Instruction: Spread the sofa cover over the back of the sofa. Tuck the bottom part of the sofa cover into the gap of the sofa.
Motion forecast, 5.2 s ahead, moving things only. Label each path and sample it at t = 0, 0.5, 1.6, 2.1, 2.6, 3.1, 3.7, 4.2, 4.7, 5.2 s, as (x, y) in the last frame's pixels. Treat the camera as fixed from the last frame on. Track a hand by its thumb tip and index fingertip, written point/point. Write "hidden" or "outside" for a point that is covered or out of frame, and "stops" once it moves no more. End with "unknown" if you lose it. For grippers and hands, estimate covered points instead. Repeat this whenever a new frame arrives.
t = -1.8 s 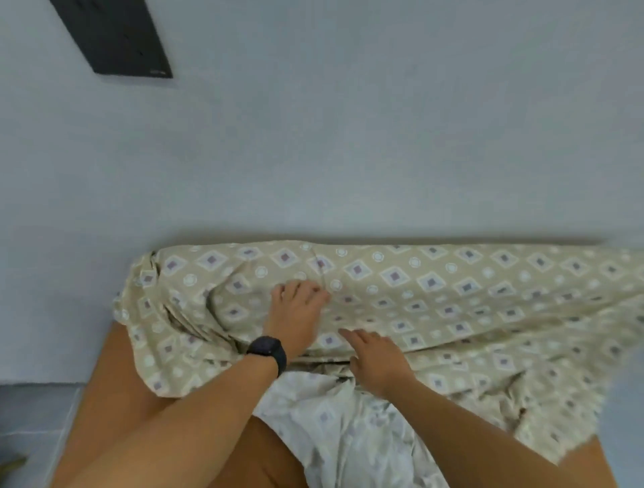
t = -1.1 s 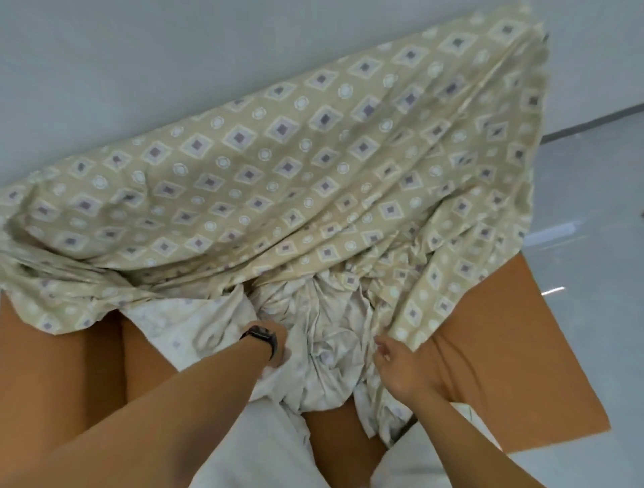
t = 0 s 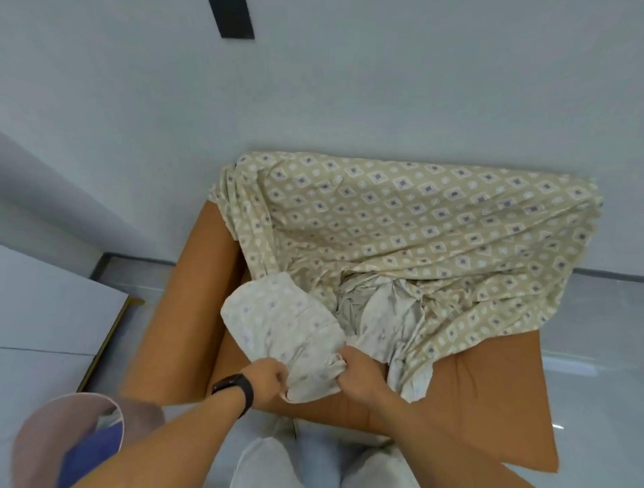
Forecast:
beige diamond-patterned sofa cover: (387, 262) (339, 269) (392, 310) (340, 322) (304, 313) (323, 329) (367, 334) (360, 332) (346, 320) (353, 337)
left hand: (281, 387)/(283, 393) (288, 382)/(277, 380) (330, 449)/(337, 440) (292, 416)/(281, 432) (246, 445)/(265, 436) (264, 444)/(260, 444) (254, 445)/(262, 433) (287, 422)/(299, 426) (231, 378)/(235, 378) outside
right hand: (338, 367)/(337, 372) (325, 406)/(316, 403) (344, 397)/(356, 415) (324, 431)/(319, 458) (259, 443)/(251, 453) (266, 487)/outside (282, 470)/(290, 476) (323, 443)/(309, 453) (295, 423)/(291, 449) (335, 433)/(355, 427)

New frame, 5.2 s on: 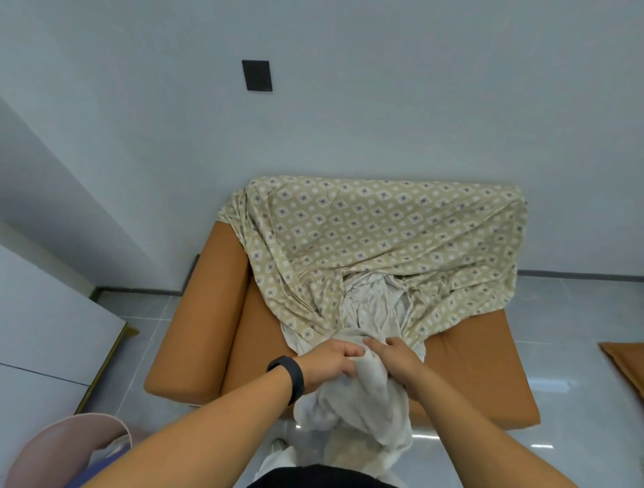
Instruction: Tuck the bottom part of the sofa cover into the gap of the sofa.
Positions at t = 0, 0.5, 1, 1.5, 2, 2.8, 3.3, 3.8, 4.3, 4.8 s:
beige diamond-patterned sofa cover: (372, 267) (394, 272) (404, 275) (400, 273) (360, 261) (341, 274) (317, 255) (278, 260) (191, 263) (208, 267)
left hand: (352, 378)/(363, 375) (370, 369)/(371, 378) (374, 422)/(381, 420) (362, 376)/(355, 409) (309, 371)/(312, 377) (273, 361)/(280, 362) (233, 332)/(238, 337) (121, 282)/(133, 287) (63, 290)/(62, 291) (54, 315)/(41, 313)
right hand: (366, 340)/(377, 346) (379, 387)/(361, 380) (374, 382)/(377, 395) (383, 389)/(385, 399) (375, 378)/(377, 373) (333, 362)/(334, 368) (229, 347)/(227, 354) (159, 341)/(165, 340) (37, 330)/(44, 334) (82, 319)/(84, 319)

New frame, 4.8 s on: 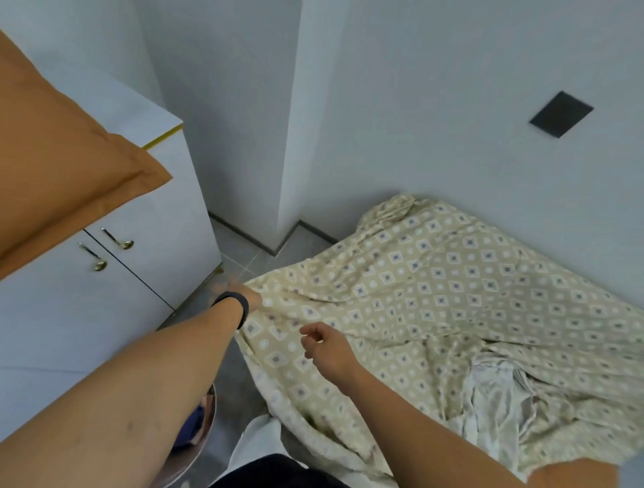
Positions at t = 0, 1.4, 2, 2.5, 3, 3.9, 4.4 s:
beige diamond-patterned sofa cover: (443, 337) (418, 335) (403, 330) (398, 333) (444, 332) stops
left hand: (253, 296)/(233, 280) (300, 393)/(286, 375) (274, 388)/(273, 389) (288, 378)/(277, 374) (307, 368)/(306, 368) (389, 305)/(390, 312) (386, 241)/(384, 248)
right hand: (307, 337)/(301, 332) (327, 408)/(332, 395) (305, 405)/(303, 411) (312, 386)/(315, 384) (327, 381)/(333, 369) (399, 302)/(396, 296) (415, 240)/(416, 236)

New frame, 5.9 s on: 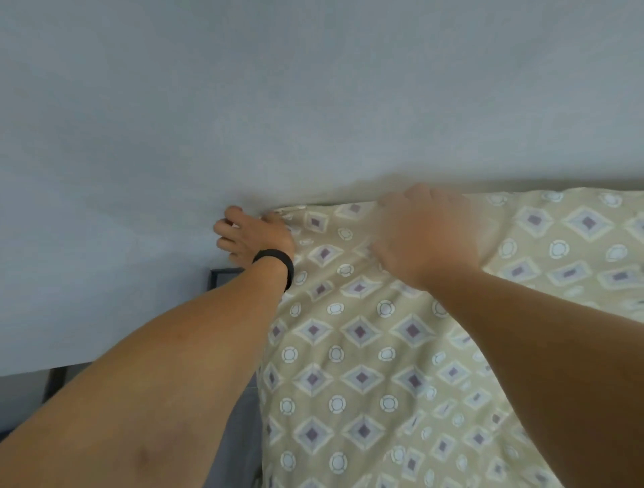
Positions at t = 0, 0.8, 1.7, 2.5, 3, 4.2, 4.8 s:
beige diamond-patterned sofa cover: (463, 367) (473, 381) (541, 400) stops
left hand: (263, 219)/(243, 215) (352, 286)/(338, 257) outside unknown
right hand: (385, 237)/(390, 212) (383, 237)/(384, 210) outside unknown

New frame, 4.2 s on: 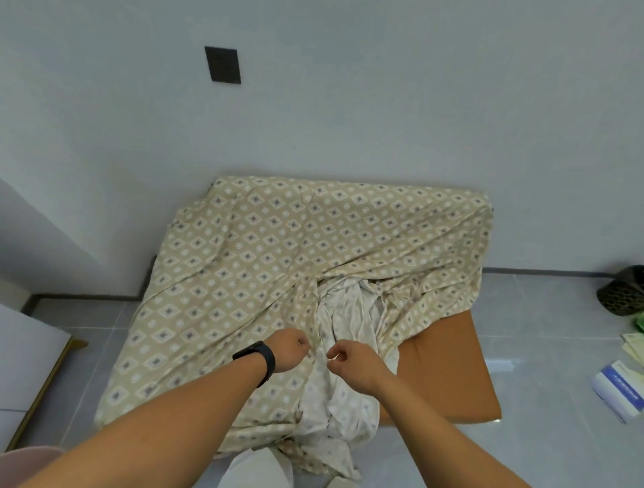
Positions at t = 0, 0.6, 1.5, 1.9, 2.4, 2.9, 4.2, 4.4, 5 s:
beige diamond-patterned sofa cover: (297, 287) (297, 287) (310, 283) (325, 273) (335, 295) (341, 313) (374, 310) (373, 310) (379, 309)
left hand: (306, 343)/(307, 351) (328, 324)/(327, 334) (349, 353)/(353, 355) (368, 355)/(363, 350) (431, 385)/(431, 380) (454, 419)/(448, 420) (473, 396)/(447, 403) (459, 406)/(463, 412) (537, 436)/(536, 434)
right hand: (330, 361)/(328, 356) (364, 333)/(361, 325) (358, 340)/(356, 339) (377, 338)/(370, 341) (444, 366)/(441, 378) (463, 377)/(475, 389) (531, 407)/(546, 415) (529, 405)/(545, 413) (486, 364)/(479, 369)

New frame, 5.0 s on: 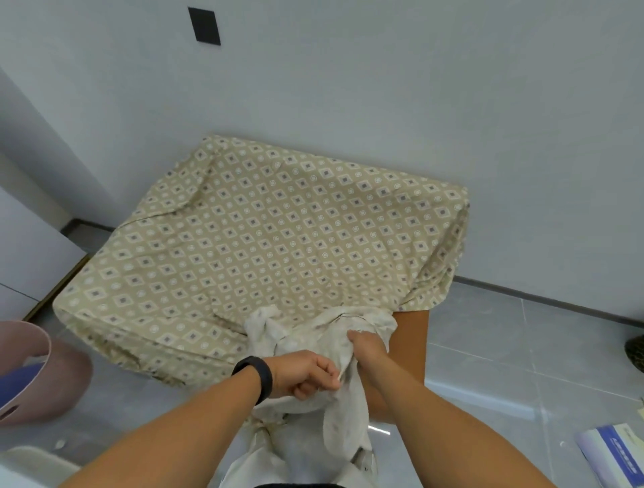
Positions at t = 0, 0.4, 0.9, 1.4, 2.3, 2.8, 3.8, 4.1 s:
beige diamond-patterned sofa cover: (277, 262) (273, 267) (276, 269) (281, 274) (284, 278) (299, 279) (342, 300) (338, 299)
left hand: (337, 390)/(333, 386) (337, 344)/(343, 317) (366, 342)/(351, 299) (382, 344)/(383, 347) (408, 406)/(417, 406) (426, 367)/(424, 380) (467, 349)/(456, 362) (459, 367)/(469, 366)
right hand: (349, 330)/(350, 338) (363, 345)/(375, 356) (396, 372)/(378, 355) (428, 376)/(420, 382) (416, 364)/(421, 372) (446, 375)/(438, 378) (516, 389)/(526, 399) (520, 399)/(534, 419)

